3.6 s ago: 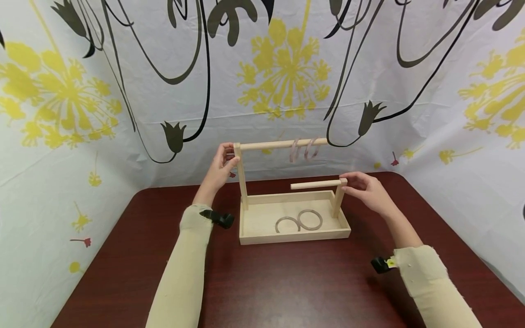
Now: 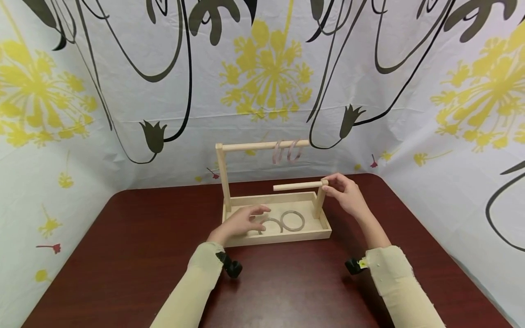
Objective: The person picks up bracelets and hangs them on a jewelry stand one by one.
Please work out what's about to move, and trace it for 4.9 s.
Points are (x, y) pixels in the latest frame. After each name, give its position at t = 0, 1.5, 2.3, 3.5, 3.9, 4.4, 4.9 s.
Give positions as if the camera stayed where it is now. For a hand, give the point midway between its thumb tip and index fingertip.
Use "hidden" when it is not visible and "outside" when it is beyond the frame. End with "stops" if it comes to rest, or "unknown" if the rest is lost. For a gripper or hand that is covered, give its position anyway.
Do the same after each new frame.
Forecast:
translucent pink bangle bracelet: (271, 228) (266, 217) (259, 199) (273, 189) (278, 188) (284, 189) (291, 191)
left hand: (273, 220) (269, 217) (260, 202) (273, 191) (278, 190) (283, 190) (291, 193)

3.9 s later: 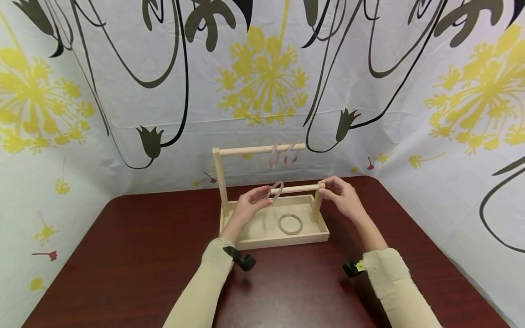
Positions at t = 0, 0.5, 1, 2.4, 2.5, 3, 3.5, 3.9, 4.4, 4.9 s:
translucent pink bangle bracelet: (276, 191) (281, 192) (288, 194) (296, 195) stops
left hand: (275, 193) (280, 193) (288, 196) (287, 201) (287, 202) (289, 205) (291, 209) (292, 215) (293, 223) (293, 223)

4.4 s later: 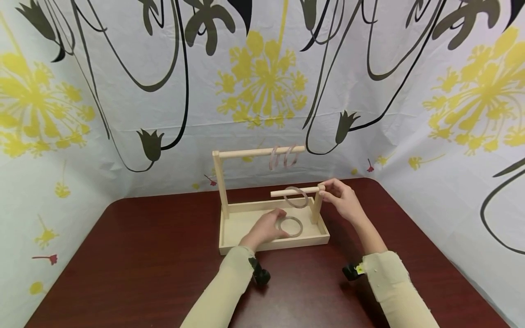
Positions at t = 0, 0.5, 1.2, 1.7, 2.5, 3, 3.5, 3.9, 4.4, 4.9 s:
translucent pink bangle bracelet: (290, 227) (290, 228) (283, 221) (271, 212) (260, 199) (258, 195) (264, 193) (273, 195) (277, 198) (279, 199)
left hand: (293, 225) (293, 225) (285, 219) (273, 211) (258, 201) (256, 198) (261, 196) (270, 198) (276, 201) (282, 200)

